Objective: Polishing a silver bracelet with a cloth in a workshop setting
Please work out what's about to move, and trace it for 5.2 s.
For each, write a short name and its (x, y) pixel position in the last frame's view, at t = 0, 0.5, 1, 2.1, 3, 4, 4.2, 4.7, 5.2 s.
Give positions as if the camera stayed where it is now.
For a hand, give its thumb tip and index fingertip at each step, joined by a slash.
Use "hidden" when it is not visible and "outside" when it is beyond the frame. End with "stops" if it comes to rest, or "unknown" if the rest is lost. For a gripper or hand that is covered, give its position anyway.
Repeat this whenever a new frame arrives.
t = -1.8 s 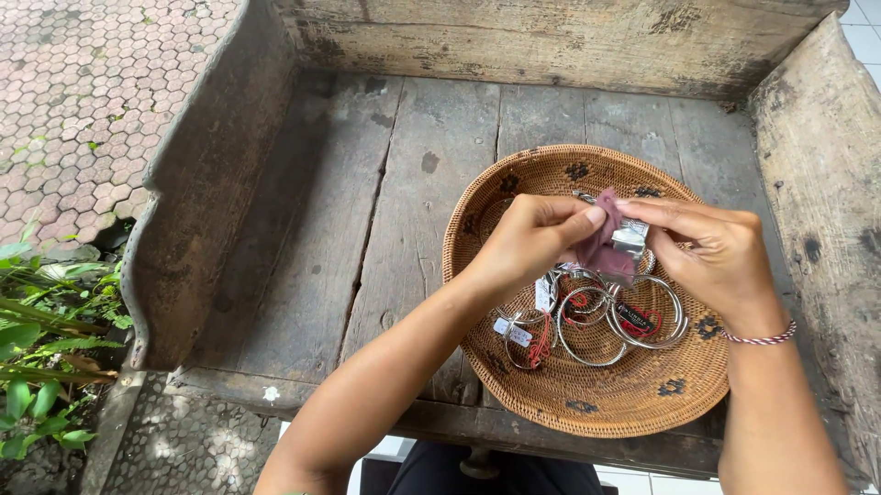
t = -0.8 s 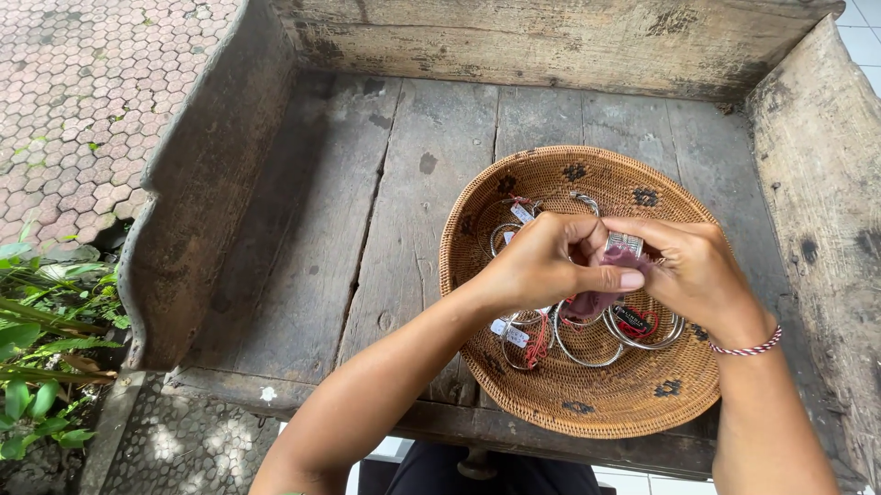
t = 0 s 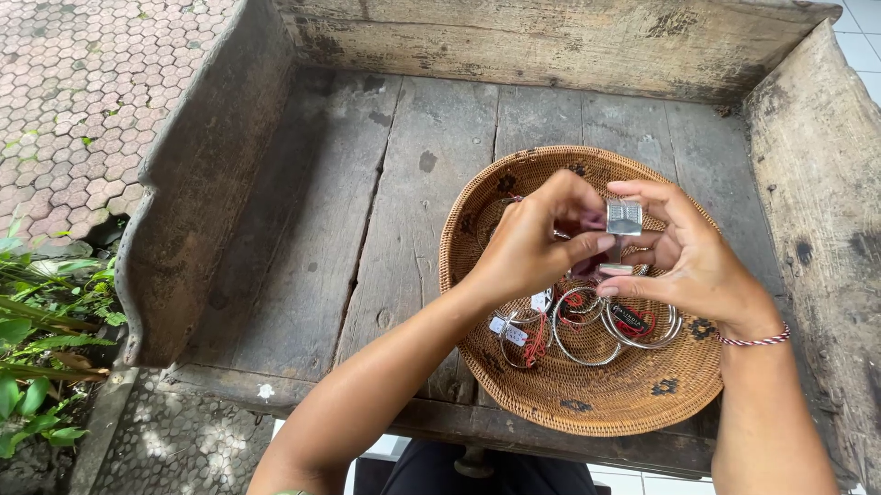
wide silver cuff bracelet: (622, 232) (607, 247) (608, 258) (614, 248) (613, 250) (605, 254) (597, 251) (601, 255) (611, 255)
small purple polishing cloth: (589, 241) (607, 264) (623, 248) (589, 249) (589, 242) (581, 245) (579, 255) (595, 263) (593, 261)
left hand: (608, 246)/(594, 216) (585, 260)/(580, 219) (586, 256)/(580, 235) (586, 243)/(577, 221) (577, 241)/(565, 225) (566, 242)/(560, 220) (562, 248)/(555, 226) (575, 257)/(558, 243) (589, 244)/(565, 227)
right hand: (609, 295)/(616, 192) (600, 310)/(607, 218) (606, 316)/(598, 234) (606, 316)/(601, 215) (602, 312)/(595, 224) (603, 307)/(588, 221) (595, 307)/(587, 225) (598, 312)/(594, 226) (604, 311)/(601, 227)

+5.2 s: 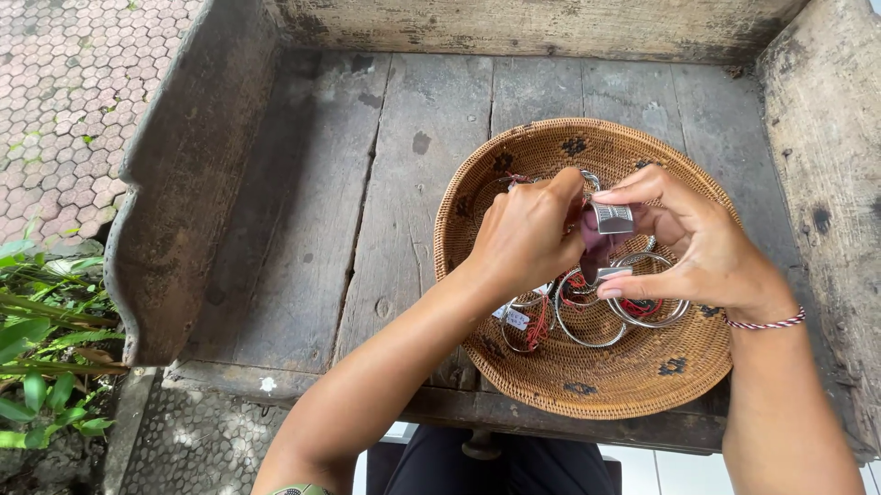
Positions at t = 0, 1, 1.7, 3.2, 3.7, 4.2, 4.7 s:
wide silver cuff bracelet: (613, 234) (626, 233) (623, 216) (613, 224) (610, 229) (625, 188) (604, 217)
small purple polishing cloth: (595, 241) (601, 220) (602, 241) (597, 244) (593, 229) (600, 205) (617, 216)
left hand: (590, 223)/(565, 206) (575, 213)/(566, 200) (604, 249)/(578, 230) (580, 256)/(570, 251) (559, 220)/(565, 199) (595, 201)/(595, 183) (610, 210)/(585, 202)
right hand: (606, 292)/(601, 204) (624, 267)/(611, 201) (609, 279)/(618, 185) (602, 279)/(607, 196) (612, 275)/(599, 206) (607, 238)/(626, 154) (590, 259)/(600, 182)

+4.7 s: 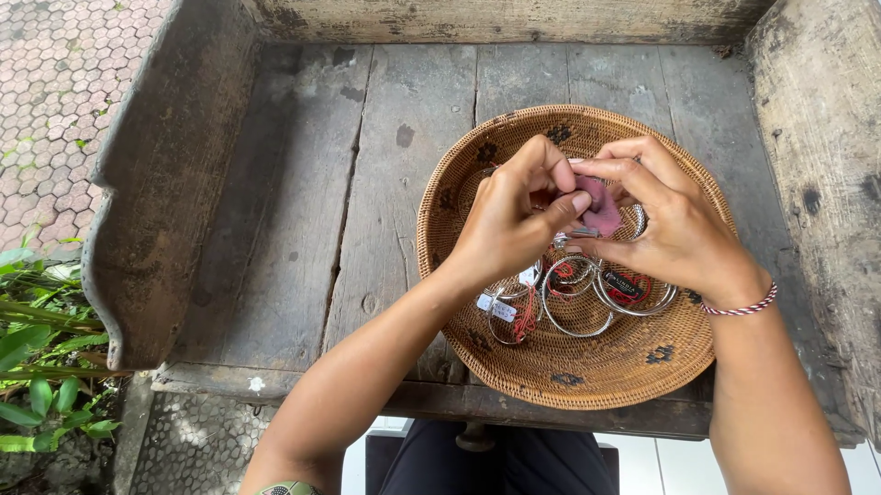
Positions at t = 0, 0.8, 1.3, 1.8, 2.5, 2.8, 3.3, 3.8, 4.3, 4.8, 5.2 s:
wide silver cuff bracelet: (585, 206) (600, 186) (571, 225) (589, 211) (584, 219) (595, 211) (594, 221) (598, 209) (603, 212) (595, 215) (600, 208)
small purple polishing cloth: (596, 205) (561, 176) (576, 244) (613, 203) (574, 232) (621, 204) (595, 242) (569, 191) (584, 220) (574, 217) (577, 220)
left hand: (589, 199)/(564, 192) (561, 171)/(558, 145) (554, 226)/(558, 210) (566, 200)/(553, 184) (568, 215)/(553, 195) (573, 196)/(555, 179) (576, 234)/(565, 212) (579, 194)/(553, 183) (593, 236)/(564, 225) (571, 201)/(555, 188) (596, 236)/(587, 226)
right hand: (574, 250)/(580, 171) (588, 234)/(598, 148) (567, 274)/(562, 193) (579, 274)/(574, 174) (580, 279)/(569, 185) (584, 271)/(582, 175) (586, 277)/(580, 191) (590, 269)/(588, 173) (594, 269)/(592, 179) (591, 273)/(588, 180) (594, 272)/(599, 176)

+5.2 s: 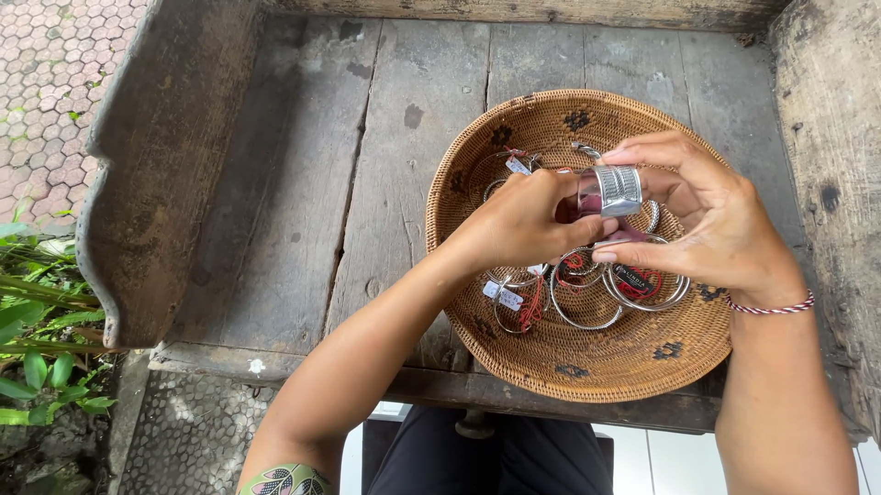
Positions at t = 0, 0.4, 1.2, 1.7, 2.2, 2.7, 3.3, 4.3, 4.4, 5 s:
wide silver cuff bracelet: (615, 197) (615, 184) (609, 184) (631, 164) (635, 163) (624, 178) (632, 168) (636, 188) (634, 189) (630, 202)
small purple polishing cloth: (589, 209) (575, 169) (580, 129) (586, 143) (588, 135) (579, 144) (578, 147) (581, 131) (593, 150) (586, 181)
left hand: (609, 226)/(599, 216) (584, 175)/(562, 164) (585, 138)/(585, 137) (586, 135)/(582, 151) (581, 135)/(584, 141) (592, 165)/(558, 165) (598, 172)/(574, 163) (582, 152)/(583, 135) (592, 174)/(599, 159) (618, 198)/(590, 202)
right hand: (605, 262)/(616, 164) (608, 248)/(610, 147) (625, 246)/(626, 140) (659, 216)/(653, 142) (670, 203)/(676, 148) (646, 224)/(648, 128) (642, 229)/(644, 139) (645, 250)/(624, 147) (640, 257)/(628, 149) (628, 269)/(620, 161)

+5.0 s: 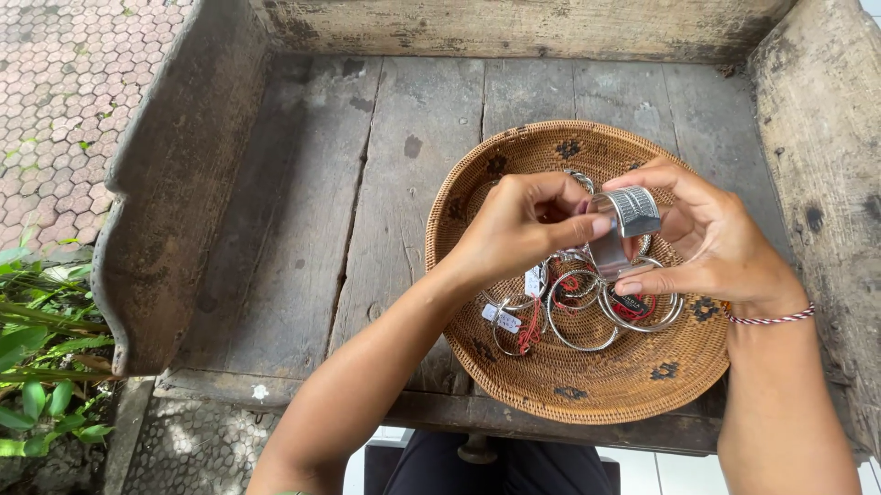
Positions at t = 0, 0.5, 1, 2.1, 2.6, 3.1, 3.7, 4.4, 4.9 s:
wide silver cuff bracelet: (622, 228) (614, 237) (616, 232) (604, 243) (601, 246) (592, 242) (624, 191) (603, 210) (601, 213)
small purple polishing cloth: (580, 209) (573, 227) (572, 228) (557, 220) (563, 209) (567, 201) (620, 211) (583, 253) (583, 256)
left hand: (610, 225)/(584, 229) (599, 260)/(583, 252) (598, 249)/(580, 254) (598, 241)/(573, 239) (587, 221)/(569, 216) (582, 218)/(556, 208) (611, 219)/(595, 210) (625, 253)/(577, 256) (624, 259)/(568, 252)
right hand: (624, 292)/(611, 190) (610, 297)/(606, 204) (611, 288)/(615, 192) (616, 303)/(589, 205) (613, 296)/(592, 200) (605, 305)/(584, 201) (607, 257)/(628, 159) (593, 269)/(598, 183) (590, 279)/(596, 188)

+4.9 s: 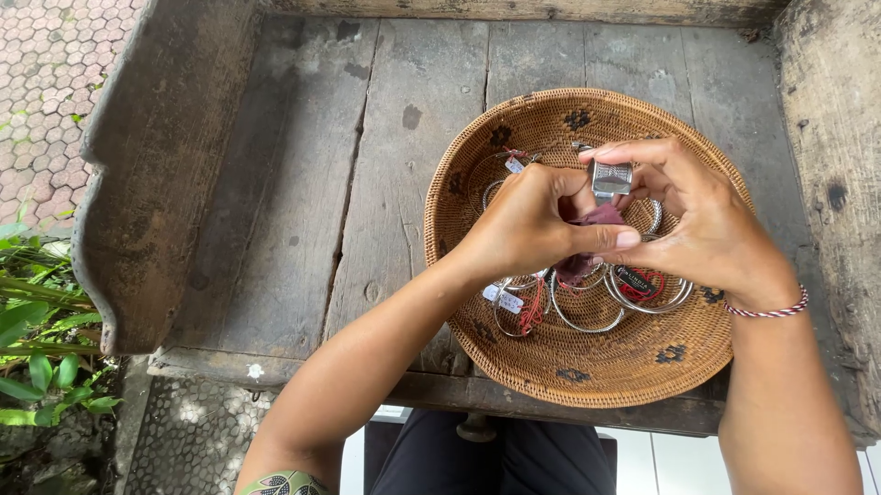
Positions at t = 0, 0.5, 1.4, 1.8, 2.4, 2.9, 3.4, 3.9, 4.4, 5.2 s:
wide silver cuff bracelet: (611, 190) (614, 184) (610, 197) (607, 185) (611, 170) (616, 171) (604, 178) (610, 181) stops
small purple polishing cloth: (591, 235) (587, 232) (585, 198) (583, 191) (594, 199) (589, 171) (612, 180) (601, 207) (607, 210) (594, 220)
left hand: (634, 239)/(574, 231) (635, 231)/(584, 238) (615, 195)/(603, 203) (609, 188)/(606, 197) (572, 177)/(590, 168) (585, 162)/(602, 160) (612, 197)/(581, 172) (603, 196)/(607, 208) (610, 198)/(582, 216) (601, 198)/(603, 214)
right hand: (597, 260)/(606, 162) (600, 249)/(612, 154) (584, 262)/(589, 167) (598, 250)/(601, 143) (602, 235)/(611, 134) (604, 228)/(617, 126) (594, 244)/(604, 144) (603, 238)/(605, 146) stops

